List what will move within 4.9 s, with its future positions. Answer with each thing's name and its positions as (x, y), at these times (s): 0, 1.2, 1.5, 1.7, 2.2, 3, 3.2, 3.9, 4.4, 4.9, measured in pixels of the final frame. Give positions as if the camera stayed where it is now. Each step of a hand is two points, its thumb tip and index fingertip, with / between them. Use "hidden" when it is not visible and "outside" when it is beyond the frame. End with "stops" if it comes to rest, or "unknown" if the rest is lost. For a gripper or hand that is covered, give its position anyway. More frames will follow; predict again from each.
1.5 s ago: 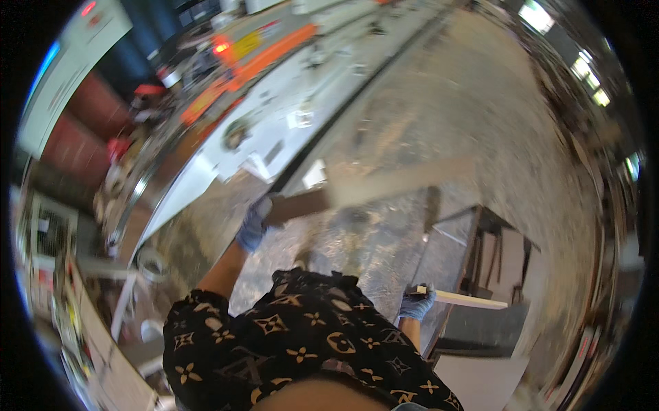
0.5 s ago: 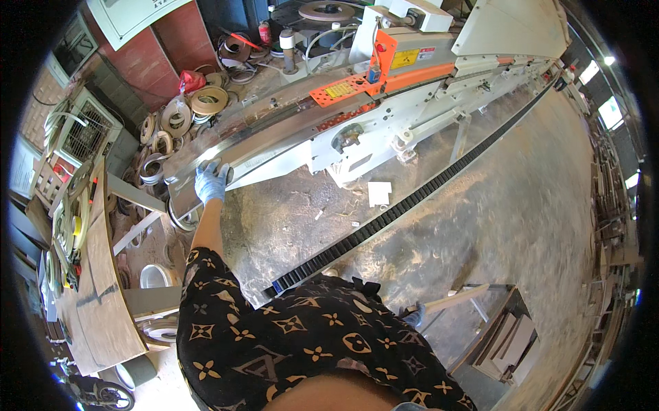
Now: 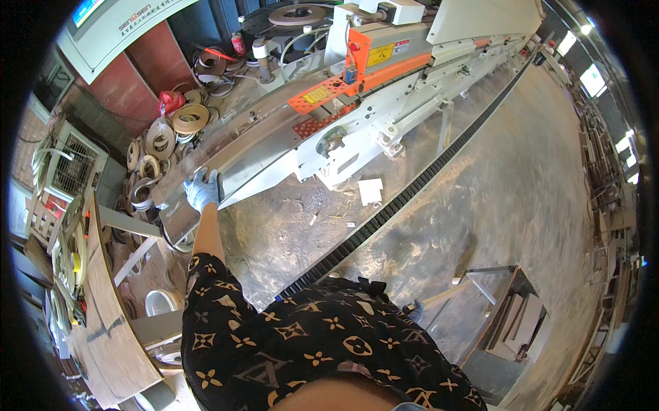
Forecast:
long narrow wooden strip: (441, 297) (475, 237) (429, 178) (362, 160) (262, 158) (260, 138) (254, 135) (255, 132) (282, 116) (319, 113)
left hand: (215, 175)/(203, 172) (434, 271)/(438, 259) (379, 214)/(381, 204) (316, 201)/(314, 194) (228, 195)/(223, 188) (228, 178)/(214, 166) (225, 171)/(211, 163) (229, 166)/(214, 160) (253, 147)/(235, 142) (308, 146)/(298, 133)
right hand: (419, 297)/(414, 304) (413, 291)/(428, 286) (410, 287)/(416, 280) (406, 298)/(409, 291) (398, 285)/(398, 280) (391, 291)/(392, 286) (388, 288)/(389, 283) (383, 285)/(384, 282) (387, 297)/(388, 295) (428, 349)/(429, 354)

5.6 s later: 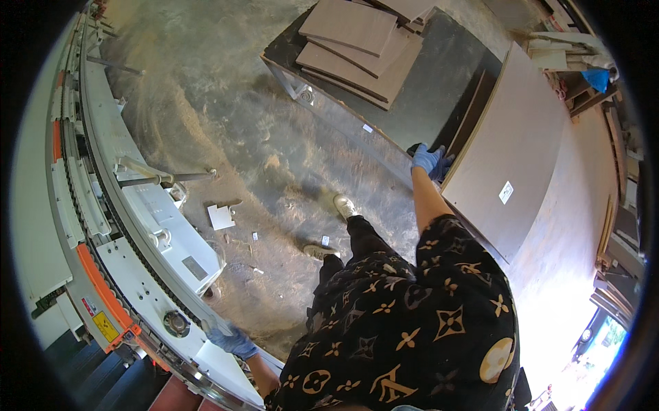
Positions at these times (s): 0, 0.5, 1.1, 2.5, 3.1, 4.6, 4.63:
large brown board with label: (510, 154) (510, 154) (510, 154) (515, 155) (518, 133) stops
small brown panel: (348, 25) (348, 25) (348, 25) (348, 25) (348, 25) (344, 108) (329, 120)
left hand: (229, 321)/(211, 317) (246, 279)/(230, 274) (281, 250)/(272, 239) (439, 223)/(442, 207) (364, 86)/(343, 72) (328, 152)/(318, 145) (317, 159)/(307, 153)
right hand: (425, 145)/(448, 148) (417, 176)/(443, 175) (399, 187)/(410, 174) (497, 246)/(478, 234) (416, 185)/(407, 183) (409, 95)/(398, 93) (403, 101)/(387, 98)

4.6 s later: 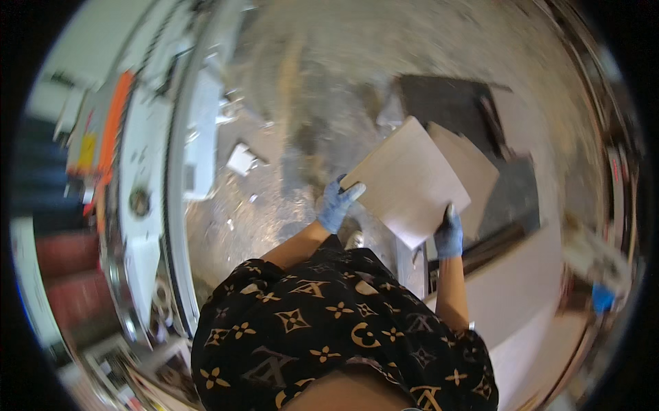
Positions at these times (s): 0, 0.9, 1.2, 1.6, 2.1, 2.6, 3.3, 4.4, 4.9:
small brown panel: (406, 182) (93, 232) (95, 206) (114, 158) (137, 91) stops
small brown panel with label: (466, 170) (466, 170) (466, 170) (466, 170) (448, 171) (449, 178) (207, 159) (120, 199) (125, 158)
left hand: (367, 195)/(363, 184) (131, 220)/(136, 217) (127, 204)/(130, 196) (125, 171)/(134, 175) (223, 192)/(219, 182) (266, 186)/(264, 175) (240, 181)/(239, 173) (135, 206)/(139, 203) (128, 168)/(127, 173)
right hand: (452, 207)/(443, 196) (229, 195)/(233, 192) (266, 191)/(266, 188) (403, 197)/(416, 199) (440, 206)/(459, 217) (428, 206)/(420, 209) (262, 204)/(262, 194) (252, 202)/(256, 198) (322, 205)/(325, 202)

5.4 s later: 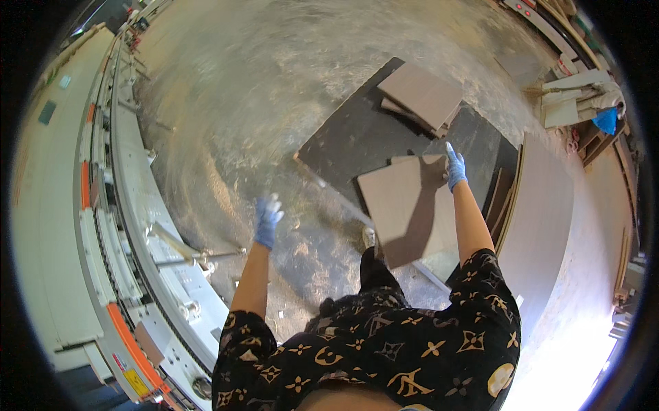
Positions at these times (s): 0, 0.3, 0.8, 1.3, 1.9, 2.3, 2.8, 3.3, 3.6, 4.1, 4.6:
stack of small brown panels: (418, 102) (412, 98) (416, 99) (384, 127) (418, 210) (415, 219) stops
small brown panel: (420, 92) (412, 94) (418, 96) (390, 122) (421, 212) (347, 284) (221, 374) (203, 410) (196, 391) (174, 372) (115, 332)
small brown panel with label: hidden hidden hidden hidden hidden (420, 203) (420, 203) (420, 203) (420, 203) (420, 203) (424, 185)
left hand: (269, 205)/(268, 195) (351, 93)/(348, 105) (382, 90)/(386, 102) (350, 139)/(346, 143) (390, 240)/(372, 218) (307, 289)/(301, 267) (246, 379)/(243, 369) (213, 410)/(213, 405) (205, 396)/(207, 390) (181, 389)/(186, 382) (195, 365)/(193, 361)
right hand: (447, 145)/(456, 154) (443, 112)/(451, 130) (438, 120)/(441, 122) (417, 133)/(418, 132) (451, 235)/(462, 223) (413, 277)/(413, 265) (256, 355)/(256, 350) (252, 363)/(252, 356) (269, 340)/(272, 332) (340, 282)/(342, 279) (448, 222)/(448, 223)

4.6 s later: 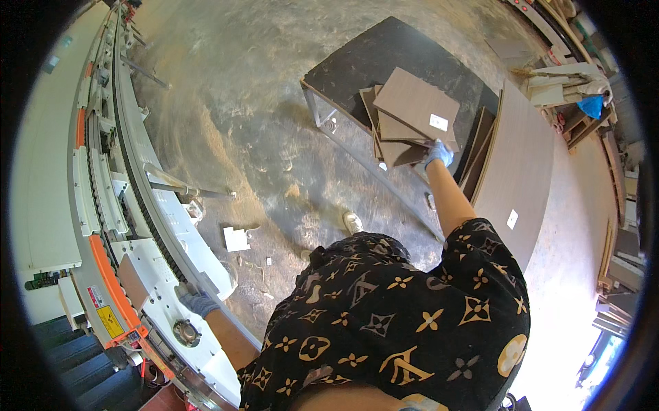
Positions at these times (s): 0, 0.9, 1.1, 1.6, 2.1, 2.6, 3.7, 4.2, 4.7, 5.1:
small brown panel with label: (416, 103) (239, 186) (189, 265) (177, 359) (159, 342) (93, 244) stops
small brown panel with label: hidden (409, 118) (409, 118) (409, 118) (409, 118) (412, 112) (221, 207) (182, 354) (170, 352) (159, 336)
left hand: (179, 287)/(176, 286) (287, 220)/(276, 208) (224, 277)/(223, 270) (196, 356)/(198, 349) (178, 337)/(176, 331) (157, 319)/(159, 315) (296, 204)/(285, 194) (211, 346)/(210, 343) (191, 352)/(191, 346) (177, 339)/(175, 328)
right hand: (438, 140)/(438, 144) (296, 236)/(286, 229) (274, 250)/(266, 243) (269, 243)/(268, 238) (280, 241)/(281, 238) (422, 147)/(435, 146) (248, 223)/(236, 235) (254, 248)/(251, 251) (248, 253)/(247, 254) (264, 228)/(261, 230)

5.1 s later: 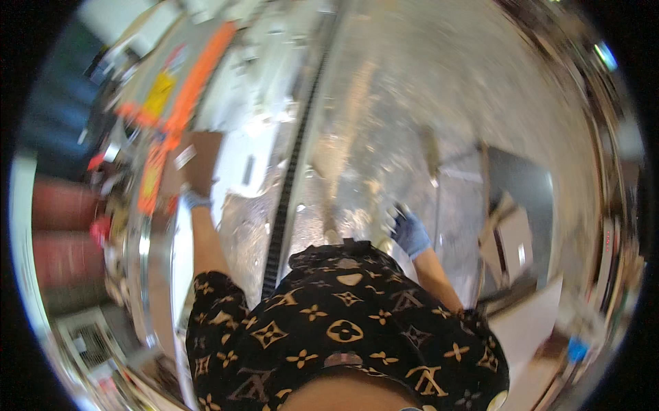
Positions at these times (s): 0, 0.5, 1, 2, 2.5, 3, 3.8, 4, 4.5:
small brown panel with label: (194, 162) (264, 49) (264, 49) (264, 49) (264, 49) (264, 49) (264, 49) (264, 49) hidden
small brown panel with label: (514, 241) (514, 241) (513, 247) (248, 186) (186, 186) (192, 170) (276, 82) stops
small brown panel with label: hidden hidden hidden (515, 246) (515, 246) (515, 246) (512, 241) (512, 235) (443, 177)
left hand: (186, 179)/(194, 168) (210, 144)/(206, 144) (331, 169)/(323, 160) (262, 210)/(260, 200) (191, 201)/(195, 198) (184, 187)/(200, 175) (283, 162)/(276, 158) (319, 171)/(311, 164) (425, 221)/(422, 208)
right hand: (405, 206)/(395, 202) (496, 254)/(498, 258) (498, 275)/(493, 275) (389, 208)/(385, 205) (383, 208)/(381, 207) (400, 214)/(395, 213) (502, 269)/(497, 273) (494, 258)/(490, 261) (420, 234)/(413, 217)

